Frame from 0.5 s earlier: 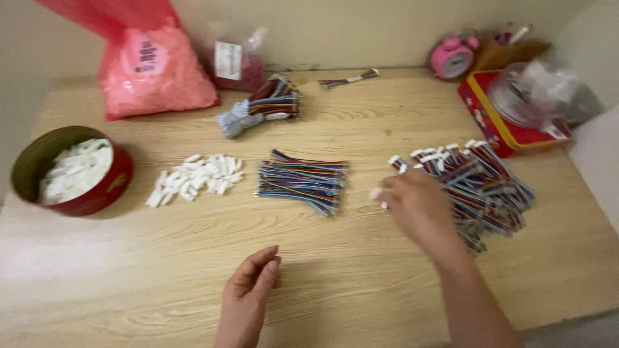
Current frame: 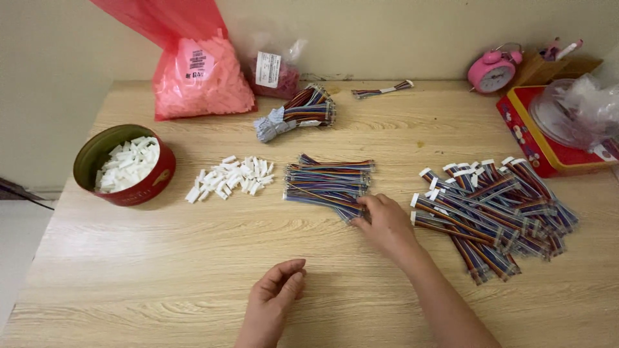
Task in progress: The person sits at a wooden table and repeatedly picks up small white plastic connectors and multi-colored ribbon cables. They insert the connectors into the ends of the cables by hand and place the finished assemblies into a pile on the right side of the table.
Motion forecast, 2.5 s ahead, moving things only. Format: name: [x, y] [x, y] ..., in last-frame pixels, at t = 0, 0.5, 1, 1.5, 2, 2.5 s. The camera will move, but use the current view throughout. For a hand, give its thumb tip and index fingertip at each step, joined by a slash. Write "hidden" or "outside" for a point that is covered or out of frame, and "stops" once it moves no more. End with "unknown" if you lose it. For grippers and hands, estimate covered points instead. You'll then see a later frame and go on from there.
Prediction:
multi-colored ribbon cable without connector: [327, 202] [308, 239] [280, 257] [282, 249] [284, 247] [289, 244]
left hand: [299, 278]/[303, 265] [330, 277]/[327, 253] [311, 253]/[317, 250] [314, 253]/[320, 257] [315, 252]/[323, 258] [303, 247]/[310, 256]
right hand: [351, 221]/[361, 201] [373, 230]/[367, 225] [332, 259]/[332, 250] [330, 257]/[328, 264] [334, 251]/[329, 258] [339, 247]/[334, 259]

